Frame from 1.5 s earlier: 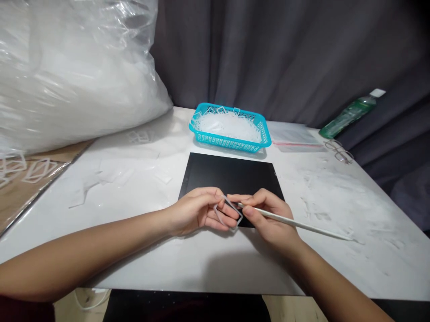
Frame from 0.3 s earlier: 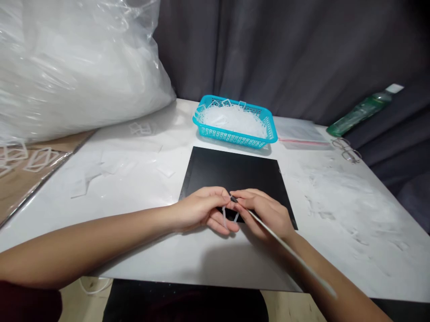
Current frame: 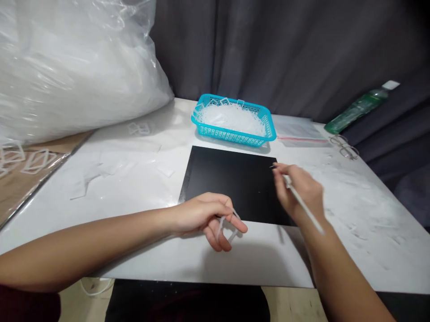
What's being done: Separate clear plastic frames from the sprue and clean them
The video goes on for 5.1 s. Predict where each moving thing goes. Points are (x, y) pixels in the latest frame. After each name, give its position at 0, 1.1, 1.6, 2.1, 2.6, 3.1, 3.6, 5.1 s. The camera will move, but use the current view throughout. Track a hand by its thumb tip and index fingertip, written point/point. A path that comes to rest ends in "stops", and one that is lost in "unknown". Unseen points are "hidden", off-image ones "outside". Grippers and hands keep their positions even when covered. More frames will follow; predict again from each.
white craft knife: (302, 204) (310, 216) (310, 220) (317, 212) (290, 204) (301, 202) (299, 207) (352, 178)
clear rectangular plastic frame: (229, 227) (229, 216) (230, 218) (228, 221) (228, 221) (233, 205) (234, 211) (211, 158)
left hand: (234, 213)/(226, 217) (226, 200)/(225, 208) (228, 202)/(224, 208) (227, 204)/(221, 211) (226, 203)/(223, 212) (235, 193)/(234, 202) (242, 209)/(232, 217) (212, 163)/(209, 170)
right hand: (278, 175)/(275, 176) (250, 209)/(250, 208) (250, 209)/(250, 211) (264, 186)/(264, 188) (248, 204)/(250, 205) (257, 194)/(263, 199) (251, 203)/(256, 206) (332, 177)/(338, 184)

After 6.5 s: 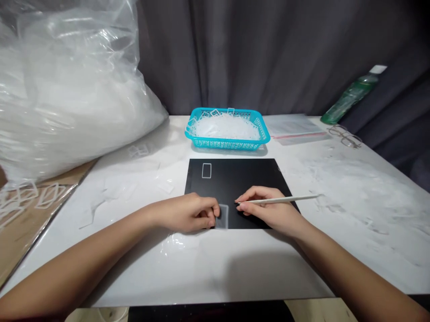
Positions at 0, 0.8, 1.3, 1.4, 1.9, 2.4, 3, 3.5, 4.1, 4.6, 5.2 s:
white craft knife: (278, 199) (263, 216) (278, 193) (283, 190) (271, 203) (266, 207) (269, 209) (275, 255) (336, 178) (294, 209) (286, 206)
clear rectangular plastic frame: (221, 216) (225, 214) (226, 218) (226, 215) (229, 213) (231, 211) (231, 211) (230, 209) (230, 209) (225, 214) (225, 213)
left hand: (213, 223)/(218, 221) (223, 224)/(226, 193) (224, 229)/(225, 227) (227, 228)/(228, 230) (222, 212)/(228, 205) (221, 234)/(229, 227) (221, 236)/(232, 227) (222, 234)/(234, 227) (223, 229)/(232, 223) (227, 203)/(226, 210) (227, 198)/(224, 203)
right hand: (239, 205)/(239, 203) (234, 227)/(230, 228) (243, 203)/(246, 206) (250, 194)/(253, 197) (239, 215)/(238, 216) (239, 220)/(237, 222) (241, 220)/(239, 224) (245, 223)/(235, 233) (311, 169)/(311, 170) (249, 212)/(253, 213) (245, 205)/(248, 207)

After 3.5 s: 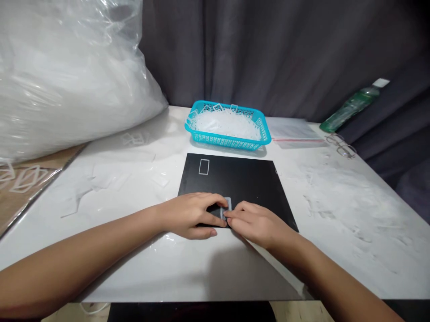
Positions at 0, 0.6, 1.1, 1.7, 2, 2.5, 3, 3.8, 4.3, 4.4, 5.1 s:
white craft knife: (267, 257) (332, 185) (292, 214) (285, 209) (286, 224) (291, 209) (349, 180) (285, 193) (286, 202) (285, 207) (267, 208)
clear rectangular plastic frame: (226, 208) (226, 208) (222, 214) (222, 213) (225, 206) (233, 193) (202, 170) (196, 170) stops
clear rectangular plastic frame: (160, 180) (160, 180) hidden hidden hidden hidden hidden (163, 171) (207, 203) (215, 202) (220, 206)
left hand: (216, 233)/(228, 226) (217, 228)/(227, 222) (225, 203)/(222, 209) (225, 197)/(221, 201) (226, 205)/(221, 205) (220, 198)/(214, 204) (199, 168)/(195, 171) (161, 182)/(163, 174) (218, 195)/(207, 197) (222, 199)/(218, 200) (215, 201)/(218, 193)
right hand: (239, 223)/(228, 232) (308, 174)/(308, 175) (246, 213)/(250, 215) (242, 205)/(245, 207) (239, 207)/(241, 211) (267, 184)/(263, 182) (334, 178)/(336, 179) (251, 191)/(255, 197) (247, 190)/(250, 194) (241, 199)/(243, 202) (231, 217)/(233, 217)

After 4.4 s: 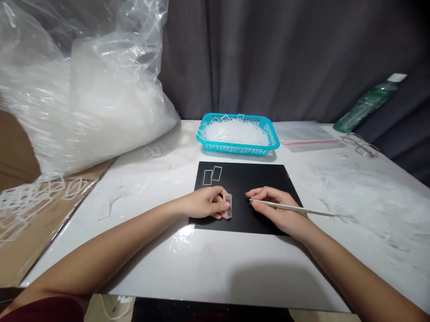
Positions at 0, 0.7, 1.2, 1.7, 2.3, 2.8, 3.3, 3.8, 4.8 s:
white craft knife: (297, 209) (278, 210) (278, 216) (271, 221) (284, 215) (292, 203) (278, 215) (273, 213) (302, 229)
clear rectangular plastic frame: (227, 206) (232, 209) (231, 216) (232, 215) (234, 217) (236, 209) (234, 210) (234, 210) (240, 208)
left hand: (234, 203)/(230, 204) (227, 204)/(229, 197) (226, 212)/(232, 215) (221, 236)/(229, 231) (228, 230)/(230, 225) (230, 196)/(233, 197) (224, 218)/(238, 215) (221, 237)/(234, 230) (223, 232)/(235, 225)
right hand: (252, 202)/(255, 206) (244, 220)/(245, 221) (243, 224)/(244, 225) (239, 227)/(237, 231) (246, 218)/(247, 222) (252, 205)/(256, 208) (245, 220)/(245, 221) (242, 222)/(238, 224) (268, 196)/(259, 191)

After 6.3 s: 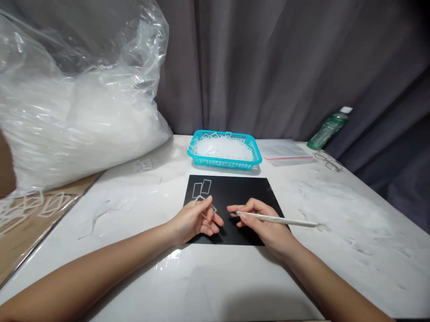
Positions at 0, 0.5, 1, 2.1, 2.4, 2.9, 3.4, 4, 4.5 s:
white craft knife: (276, 220) (269, 225) (282, 225) (320, 198) (316, 199) (285, 220) (278, 221) (261, 224) (261, 228)
clear rectangular plastic frame: (205, 204) (210, 215) (224, 206) (191, 185) stops
clear rectangular plastic frame: hidden hidden hidden hidden hidden (227, 232) (227, 229) (226, 225) (226, 223)
left hand: (212, 194)/(208, 220) (220, 206)/(207, 234) (214, 199)/(203, 196) (174, 171)/(175, 173) (163, 176)/(160, 174) (220, 214)/(216, 214) (223, 239)/(217, 239) (213, 238)/(217, 238) (215, 239)/(221, 237)
right hand: (240, 214)/(243, 218) (233, 225)/(237, 228) (241, 211)/(245, 218) (303, 192)/(305, 193) (296, 191)/(296, 190) (248, 215)/(250, 218) (240, 219)/(243, 222) (232, 231)/(232, 236) (231, 232)/(231, 238)

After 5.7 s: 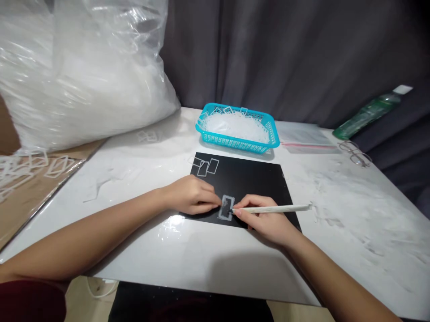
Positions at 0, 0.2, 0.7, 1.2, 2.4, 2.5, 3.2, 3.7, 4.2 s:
white craft knife: (271, 209) (266, 217) (269, 225) (300, 231) (282, 214) (284, 214) (306, 222) (366, 193) (342, 198)
clear rectangular plastic frame: (226, 208) (226, 207) (227, 208) (232, 208) (219, 219) (220, 215) (234, 192) (207, 172) (202, 177)
left hand: (216, 205)/(223, 206) (212, 221)/(219, 222) (212, 222)/(221, 223) (211, 224)/(220, 222) (226, 205)/(223, 214) (225, 201)/(224, 203) (225, 195)/(218, 201) (201, 161)/(196, 171) (203, 165)/(196, 173)
right hand: (235, 211)/(236, 215) (232, 217)/(230, 221) (234, 218)/(231, 225) (271, 192)/(264, 180) (242, 212)/(247, 215) (242, 207)/(248, 213) (270, 187)/(270, 189) (338, 189)/(344, 193) (315, 181)/(317, 181)

